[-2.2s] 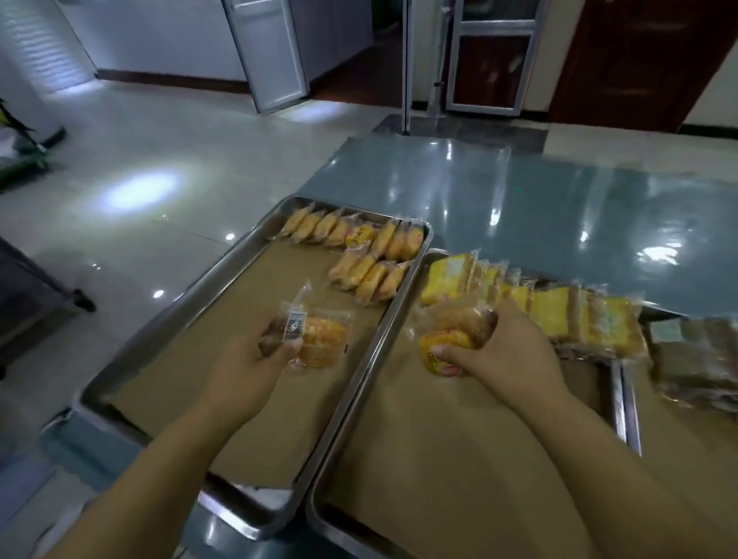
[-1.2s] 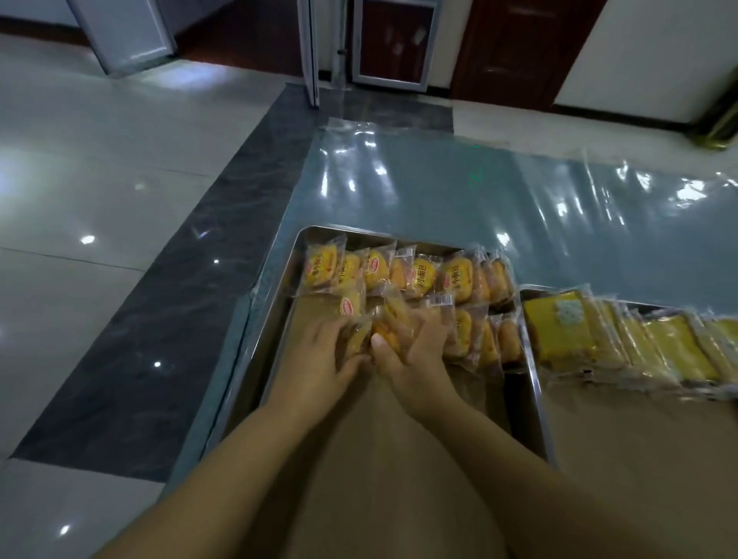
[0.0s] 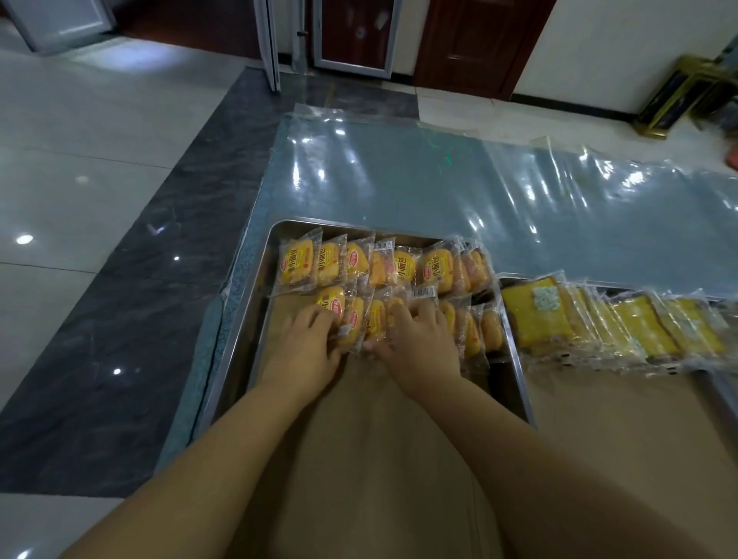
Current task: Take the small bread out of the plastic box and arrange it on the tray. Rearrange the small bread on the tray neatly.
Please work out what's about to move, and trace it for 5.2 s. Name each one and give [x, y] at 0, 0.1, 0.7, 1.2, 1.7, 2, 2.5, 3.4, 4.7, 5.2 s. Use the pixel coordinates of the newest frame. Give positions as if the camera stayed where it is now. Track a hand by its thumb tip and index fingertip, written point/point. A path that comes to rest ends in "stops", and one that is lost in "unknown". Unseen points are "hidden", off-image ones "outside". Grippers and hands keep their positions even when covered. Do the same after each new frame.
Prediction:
left hand: [344, 346]/[341, 314] [345, 355]/[338, 313] [464, 448]/[453, 399] outside outside outside outside outside outside outside
right hand: [367, 339]/[391, 301] [370, 348]/[393, 304] [573, 464]/[569, 402] outside outside outside outside outside outside outside

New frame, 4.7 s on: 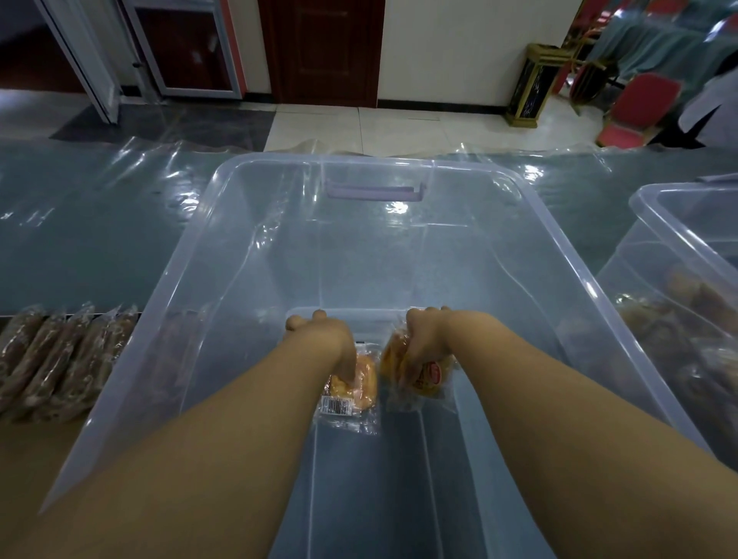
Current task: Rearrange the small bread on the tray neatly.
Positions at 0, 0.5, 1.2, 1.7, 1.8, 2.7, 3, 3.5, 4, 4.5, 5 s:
small wrapped yellow bread: [344, 380] [339, 371] [244, 225] hidden hidden hidden hidden outside outside outside outside
small wrapped yellow bread: [357, 384] [353, 366] [273, 214] hidden hidden hidden hidden outside outside outside outside
small wrapped yellow bread: [428, 376] [423, 375] [420, 294] outside hidden outside outside outside outside outside outside
small wrapped yellow bread: [395, 360] [391, 359] [397, 233] hidden hidden hidden outside outside outside outside outside
small wrapped yellow bread: [412, 367] [406, 367] [418, 266] hidden hidden hidden outside outside outside outside outside
left hand: [355, 378]/[331, 341] [343, 362]/[331, 342] [295, 223]/[225, 142] unknown
right hand: [398, 380]/[407, 330] [390, 383]/[392, 333] [376, 292]/[422, 204] unknown

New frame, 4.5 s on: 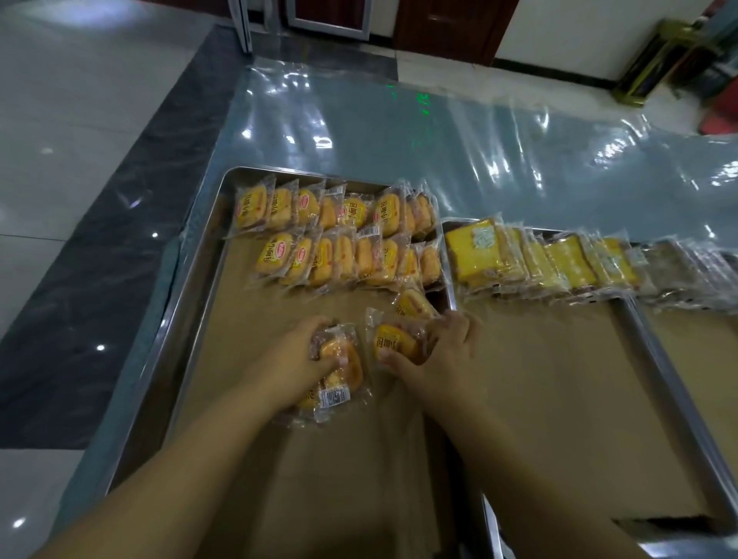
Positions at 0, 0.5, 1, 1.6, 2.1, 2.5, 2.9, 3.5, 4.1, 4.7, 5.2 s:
small wrapped yellow bread: [321, 383] [309, 385] [299, 402] [281, 426] [269, 435] [272, 438] [252, 477] [210, 507] hidden hidden [205, 527]
small wrapped yellow bread: [340, 363] [327, 362] [310, 374] [334, 391] [363, 436] [359, 435] [358, 491] [298, 531] stops
small wrapped yellow bread: [395, 343] [389, 339] [372, 352] [371, 354] [371, 354] [371, 354] [371, 354] [371, 354] [370, 354] [357, 355] [299, 387]
small wrapped yellow bread: [416, 305] [421, 311] [410, 311] [410, 311] [410, 311] [410, 311] [410, 311] [410, 311] [410, 311] [405, 311] [392, 402]
small wrapped yellow bread: [429, 333] [431, 344] [429, 346] stops
left hand: [345, 358]/[336, 318] [326, 355]/[304, 323] [305, 380]/[280, 362] [267, 450]/[260, 410] [256, 465]/[243, 420] [270, 475]/[278, 433] [260, 527]/[267, 479] [237, 518]/[227, 473] [357, 381]/[351, 351] [362, 372]/[348, 329] [294, 397]/[287, 334]
right hand: [382, 353]/[441, 308] [392, 355]/[434, 323] [383, 368]/[411, 327] [340, 410]/[350, 395] [380, 491]/[368, 467] [358, 462]/[354, 412] [361, 529]/[347, 464] [304, 538]/[297, 491] [423, 377]/[427, 369] [421, 322]/[422, 314] [400, 424]/[417, 422]

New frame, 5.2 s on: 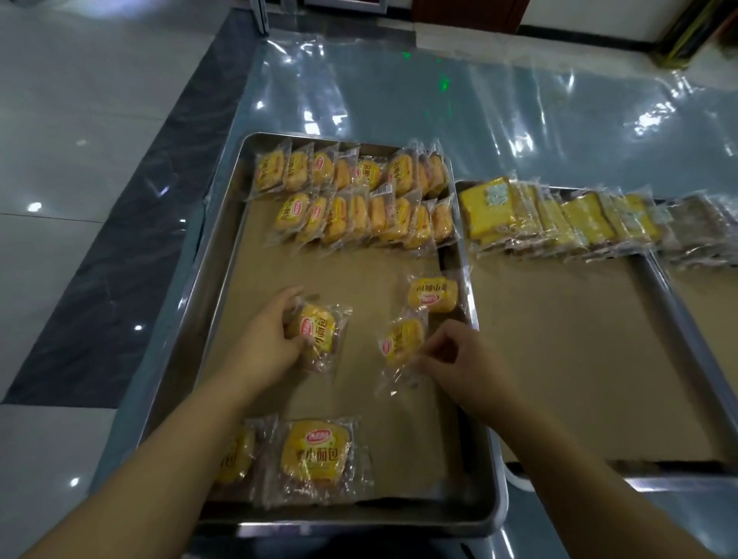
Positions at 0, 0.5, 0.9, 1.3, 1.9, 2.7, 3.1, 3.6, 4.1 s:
small wrapped yellow bread: [316, 330] [311, 327] [324, 334] [316, 348] [258, 367] [254, 365] [259, 368] [261, 383] [261, 383]
small wrapped yellow bread: [402, 342] [402, 393] [425, 450] [437, 458] stops
small wrapped yellow bread: [432, 294] [432, 294] [432, 294] [432, 294] [432, 294] [367, 343] [335, 379] [341, 382] [341, 382]
left hand: [311, 338]/[304, 280] [319, 343]/[314, 309] [333, 356]/[331, 326] [327, 368]/[326, 326] [282, 387]/[265, 340] [269, 377]/[262, 344] [268, 388]/[265, 349] [269, 274]/[272, 267] [290, 237]/[292, 196]
right hand: [408, 359]/[425, 357] [396, 408]/[382, 368] [398, 442]/[436, 407] [390, 410]/[419, 390] [388, 336]/[402, 311] [348, 349]/[358, 315] [317, 397]/[298, 379] [329, 271]/[332, 265] [321, 221]/[324, 224]

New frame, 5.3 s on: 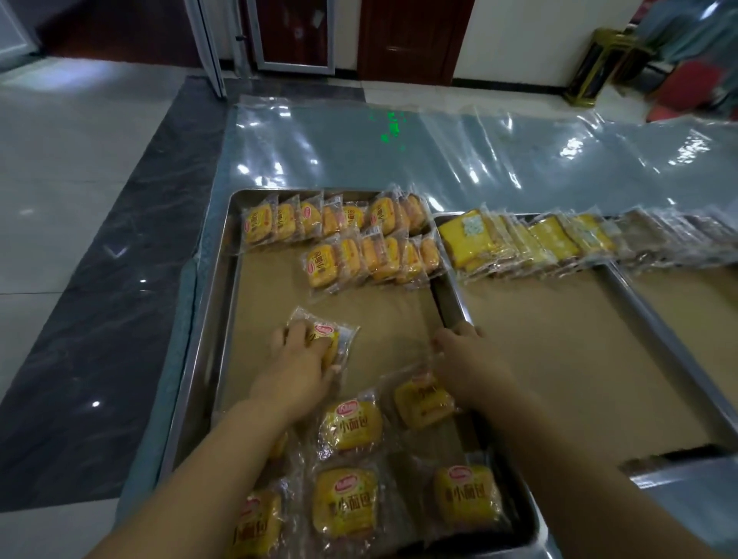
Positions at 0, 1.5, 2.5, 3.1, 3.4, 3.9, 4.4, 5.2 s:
small wrapped yellow bread: [321, 342] [255, 359] [253, 361] [252, 370] [251, 365] [249, 356] stops
small wrapped yellow bread: [423, 400] [428, 426] stops
small wrapped yellow bread: [322, 265] [322, 265] [319, 350] [340, 366] stops
small wrapped yellow bread: [349, 258] [349, 258] [349, 258] [349, 258] [349, 258] [338, 266] [339, 268] [338, 300]
small wrapped yellow bread: [372, 254] [372, 254] [372, 254] [372, 254] [372, 254] [369, 252] [370, 264] [414, 334]
left hand: [337, 358]/[332, 334] [274, 370]/[276, 337] [271, 367]/[269, 344] [283, 378]/[276, 343] [303, 328]/[295, 309] [347, 268]/[340, 289] [345, 285]/[333, 270] [318, 309]/[322, 279]
right hand: [435, 355]/[429, 346] [330, 272]/[350, 258] [309, 348]/[284, 339] [348, 387]/[324, 355] [364, 306]/[364, 295] [377, 249]/[384, 257] [384, 259]/[381, 243] [414, 337]/[416, 318]

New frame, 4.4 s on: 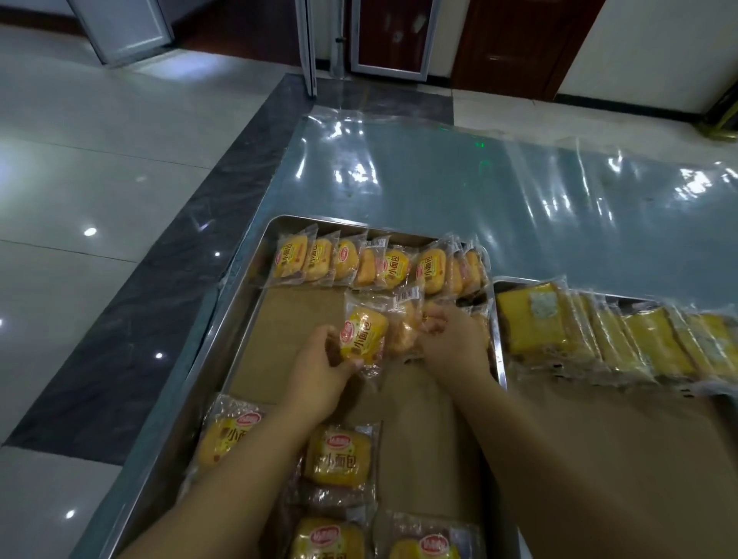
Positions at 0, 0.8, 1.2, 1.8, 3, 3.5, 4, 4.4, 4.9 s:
small wrapped yellow bread: [362, 334] [352, 378] [352, 374] [311, 368] [259, 371] stops
small wrapped yellow bread: [404, 328] [436, 441] [428, 444] [428, 452] [429, 482] stops
small wrapped yellow bread: [421, 330] [421, 330] [421, 330] [421, 330] [421, 330] [372, 366] [344, 366] [341, 369] [355, 386]
small wrapped yellow bread: [452, 337] [452, 337] [452, 337] [452, 337] [451, 329] [431, 335] [405, 365] [412, 398] [422, 407]
small wrapped yellow bread: [481, 327] [481, 327] [481, 327] [481, 327] [481, 327] [481, 327] [481, 327] [481, 327] [459, 342]
left hand: [364, 358]/[353, 338] [328, 378]/[341, 341] [350, 380]/[358, 349] [331, 376]/[328, 341] [379, 346]/[381, 335] [370, 363]/[383, 338] [356, 380]/[360, 353] [349, 384]/[350, 352] [358, 390]/[365, 351]
right hand: [419, 333]/[419, 310] [433, 453]/[442, 422] [421, 467]/[409, 418] [425, 468]/[408, 410] [433, 346]/[440, 336] [436, 352]/[445, 349] [411, 387]/[411, 342] [395, 414]/[428, 367] [439, 365]/[472, 333]

